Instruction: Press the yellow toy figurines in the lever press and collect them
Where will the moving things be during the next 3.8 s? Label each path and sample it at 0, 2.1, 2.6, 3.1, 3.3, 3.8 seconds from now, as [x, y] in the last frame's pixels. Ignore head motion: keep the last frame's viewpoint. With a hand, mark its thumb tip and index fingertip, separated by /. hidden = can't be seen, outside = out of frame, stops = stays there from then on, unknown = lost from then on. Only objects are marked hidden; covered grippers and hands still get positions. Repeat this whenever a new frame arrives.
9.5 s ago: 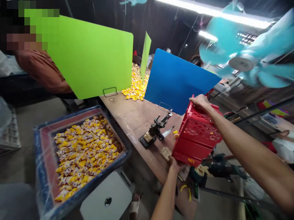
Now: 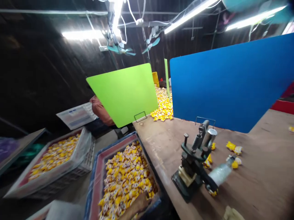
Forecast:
yellow toy figurine: hidden [211, 179] [192, 176] [176, 174] [183, 173] [189, 172]

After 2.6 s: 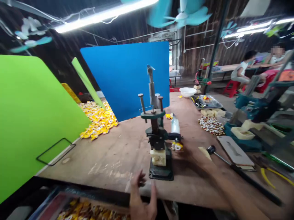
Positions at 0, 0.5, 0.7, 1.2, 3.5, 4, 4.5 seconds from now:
yellow toy figurine: [164, 160] [152, 176] [157, 166] [160, 162] [129, 156] [126, 160] [126, 160]
yellow toy figurine: hidden hidden hidden hidden hidden [157, 194] [146, 165]
left hand: [149, 179]/[138, 171] [157, 178]/[147, 173] [162, 169]/[152, 165] [166, 163]/[151, 161] [129, 155]/[123, 153] [169, 210]/[163, 189] [150, 170]/[143, 170]

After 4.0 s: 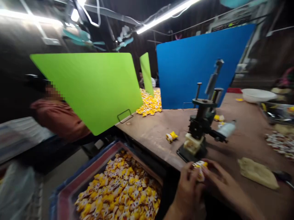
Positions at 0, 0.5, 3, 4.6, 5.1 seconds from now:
yellow toy figurine: [200, 169] [191, 146] [173, 132] stops
yellow toy figurine: hidden hidden [218, 156] [189, 143] [173, 139]
left hand: [205, 189]/[204, 170] [193, 151]/[185, 149] [188, 161]/[189, 160] [190, 147]/[182, 141] [171, 143]/[161, 137]
right hand: [208, 170]/[204, 164] [204, 154]/[202, 151] [216, 155]/[216, 148] [243, 110]/[234, 121] unknown

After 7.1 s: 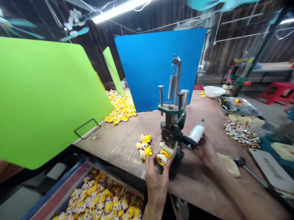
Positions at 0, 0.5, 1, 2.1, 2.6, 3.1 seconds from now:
press lever with bottle handle: [196, 133] [197, 133] [197, 133] [197, 158] [197, 135] [197, 133]
yellow toy figurine: [163, 158] [135, 151] [134, 154] stops
yellow toy figurine: hidden hidden [183, 190] hidden [161, 159] [139, 171]
left hand: [165, 161]/[157, 155] [135, 153]/[128, 148] [178, 206]/[179, 184] unknown

